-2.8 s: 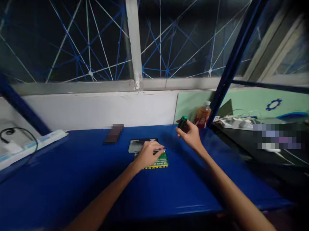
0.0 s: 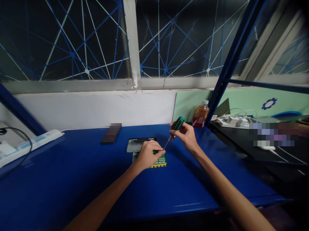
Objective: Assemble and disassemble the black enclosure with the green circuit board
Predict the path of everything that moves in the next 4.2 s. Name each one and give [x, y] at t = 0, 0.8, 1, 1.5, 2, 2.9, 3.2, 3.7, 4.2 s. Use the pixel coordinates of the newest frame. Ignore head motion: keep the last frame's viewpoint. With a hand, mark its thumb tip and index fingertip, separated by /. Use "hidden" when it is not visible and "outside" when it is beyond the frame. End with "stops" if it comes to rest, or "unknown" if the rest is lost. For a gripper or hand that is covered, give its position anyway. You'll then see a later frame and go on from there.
green and black screwdriver: [175, 129] [166, 127] [148, 126] [143, 132] [152, 128] [153, 126] [153, 126] [149, 130] [144, 134]
black enclosure base with green circuit board: [156, 160] [151, 159] stops
left hand: [166, 151]/[166, 153] [161, 147]/[162, 146] [147, 144]/[149, 144] [144, 149]/[146, 148] [143, 152]/[145, 151] [143, 148]/[144, 150] [143, 148]/[144, 149] [143, 149]/[146, 149] [142, 151]/[145, 152]
right hand: [171, 132]/[172, 127] [160, 131]/[161, 125] [144, 134]/[145, 125] [140, 139]/[144, 135] [147, 131]/[151, 126] [148, 129]/[154, 127] [148, 130]/[154, 126] [143, 135]/[148, 130] [140, 140]/[145, 137]

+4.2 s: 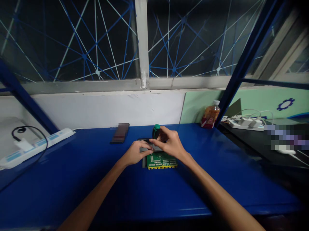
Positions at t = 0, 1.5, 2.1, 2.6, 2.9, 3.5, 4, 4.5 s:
right hand: [152, 140]/[156, 137] [153, 141]/[150, 128] [153, 140]/[150, 126] [151, 141]/[150, 128] [154, 141]/[151, 126] [151, 141]/[150, 129] stops

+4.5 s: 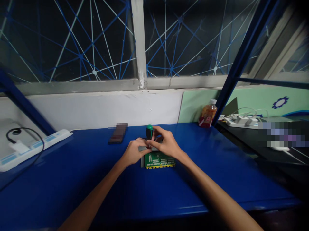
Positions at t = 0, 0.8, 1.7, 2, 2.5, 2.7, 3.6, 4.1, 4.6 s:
green and black screwdriver: [149, 135] [151, 135] [150, 136] [150, 135] [150, 135] [149, 136] [169, 126] [179, 136] [178, 138]
left hand: [151, 149]/[153, 148] [151, 150]/[153, 150] [150, 149]/[152, 151] [150, 149]/[153, 150] [150, 149]/[153, 150] [150, 149]/[152, 150] [150, 149]/[153, 148] [153, 163]/[154, 153] [156, 174]/[159, 150]
right hand: [149, 142]/[148, 129] [150, 143]/[148, 137] [147, 143]/[152, 140] [149, 141]/[150, 137] [150, 140]/[148, 130] [150, 142]/[148, 132] [166, 127]/[167, 124] [177, 138]/[179, 136] [175, 142]/[178, 138]

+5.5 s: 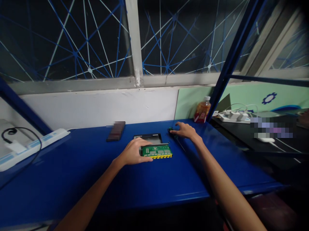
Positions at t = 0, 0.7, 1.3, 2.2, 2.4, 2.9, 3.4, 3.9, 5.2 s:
black enclosure base with green circuit board: [155, 151] [149, 135] [146, 132] [147, 132] [147, 132] [149, 137] [148, 143] stops
left hand: [152, 161]/[154, 145] [143, 136]/[144, 135] [136, 127]/[141, 130] [140, 134]/[141, 133] [141, 137]/[139, 130] [141, 146]/[140, 132] [140, 153]/[139, 139] [140, 151]/[138, 136] [141, 152]/[138, 140]
right hand: [171, 131]/[176, 126] [163, 123]/[163, 131] [158, 129]/[161, 132] [157, 138]/[157, 123] [157, 138]/[158, 125] [159, 143]/[162, 133] [157, 150]/[163, 141] [157, 150]/[161, 141] [156, 150]/[158, 138]

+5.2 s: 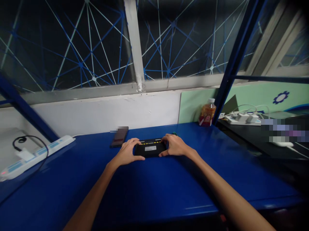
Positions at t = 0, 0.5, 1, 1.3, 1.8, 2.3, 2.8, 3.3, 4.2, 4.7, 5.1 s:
left hand: [144, 158]/[141, 146] [144, 157]/[141, 145] [143, 159]/[141, 147] [143, 159]/[141, 147] [143, 161]/[140, 148] [141, 162]/[141, 146] [140, 162]/[139, 148] [140, 160]/[139, 147] [140, 159]/[140, 146] [140, 158]/[140, 147] [137, 163]/[141, 145]

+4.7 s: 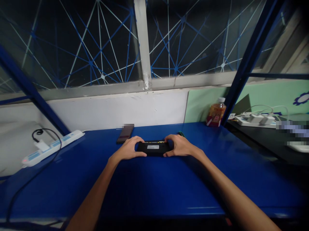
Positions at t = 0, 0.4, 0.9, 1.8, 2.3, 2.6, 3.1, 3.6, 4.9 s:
left hand: [145, 155]/[145, 144] [142, 160]/[146, 142] [140, 158]/[145, 143] [137, 160]/[144, 142] [138, 158]/[146, 144] [137, 155]/[146, 143] [138, 161]/[146, 144] [140, 159]/[145, 144] [141, 157]/[144, 142]

